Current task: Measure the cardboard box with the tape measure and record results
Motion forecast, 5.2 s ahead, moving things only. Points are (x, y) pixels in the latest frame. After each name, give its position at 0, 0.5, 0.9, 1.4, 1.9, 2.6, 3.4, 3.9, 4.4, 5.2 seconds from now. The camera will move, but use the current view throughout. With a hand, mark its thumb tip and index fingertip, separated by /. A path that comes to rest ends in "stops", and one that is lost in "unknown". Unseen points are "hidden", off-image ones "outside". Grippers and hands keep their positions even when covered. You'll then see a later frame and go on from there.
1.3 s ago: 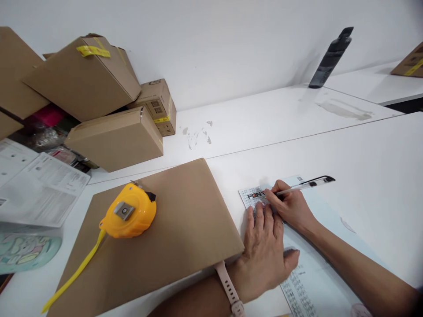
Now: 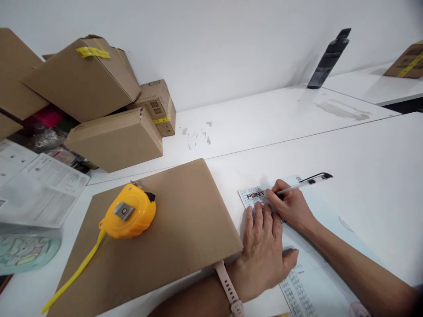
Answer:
yellow tape measure: (128, 211) (128, 211) (128, 211) (128, 211) (128, 211) (128, 211) outside outside (35, 247) (61, 227)
clear pen with black cap: (299, 184) (300, 184) (300, 184) (300, 184) (297, 199) (278, 196) stops
left hand: (300, 249)/(276, 212) (299, 250)/(276, 212) (300, 249)/(276, 212) (299, 248)/(275, 211) (302, 251)/(277, 213) (210, 261)/(207, 245) unknown
right hand: (265, 190)/(275, 199) (267, 190)/(276, 199) (267, 189)/(276, 198) (267, 189)/(277, 198) (274, 181)/(269, 181) (284, 184)/(266, 172) outside (311, 314)/(297, 298) (212, 188)/(223, 200) (195, 192)/(204, 187)

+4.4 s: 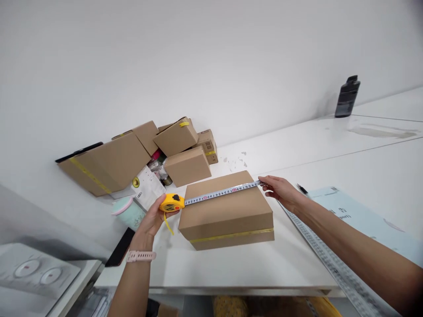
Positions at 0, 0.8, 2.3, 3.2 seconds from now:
yellow tape measure: (172, 203) (173, 202) (189, 228) hidden
left hand: (169, 195)/(173, 197) (168, 191)/(172, 191) (189, 227)/(184, 214) unknown
right hand: (256, 177)/(263, 187) (246, 182)/(249, 184) (249, 180)/(255, 192) (210, 181)/(220, 184)

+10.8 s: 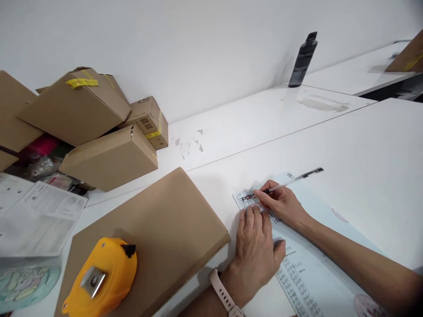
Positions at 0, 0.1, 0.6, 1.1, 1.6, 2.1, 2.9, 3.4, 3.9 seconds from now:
clear pen with black cap: (292, 181) (289, 179) (290, 185) (287, 188) stops
right hand: (254, 190)/(261, 196) (254, 191)/(261, 197) (256, 193)/(269, 202) stops

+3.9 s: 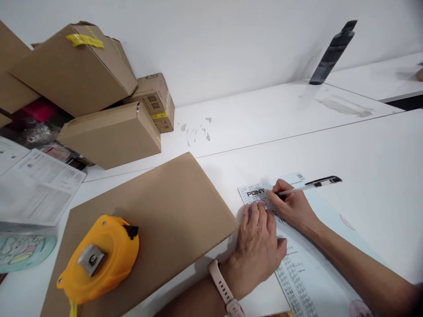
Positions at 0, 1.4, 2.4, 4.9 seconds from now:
yellow tape measure: (100, 259) (100, 259) (100, 259) outside

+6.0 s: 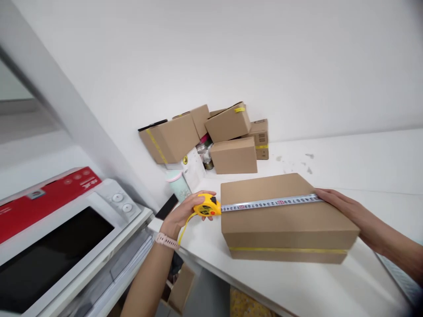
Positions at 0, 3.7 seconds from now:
yellow tape measure: (208, 206) (215, 270)
flat cardboard box with yellow tape: (283, 217) (271, 215)
left hand: (208, 197)/(217, 195) (219, 270)/(213, 241)
right hand: (318, 189)/(308, 194) (353, 214)/(327, 202)

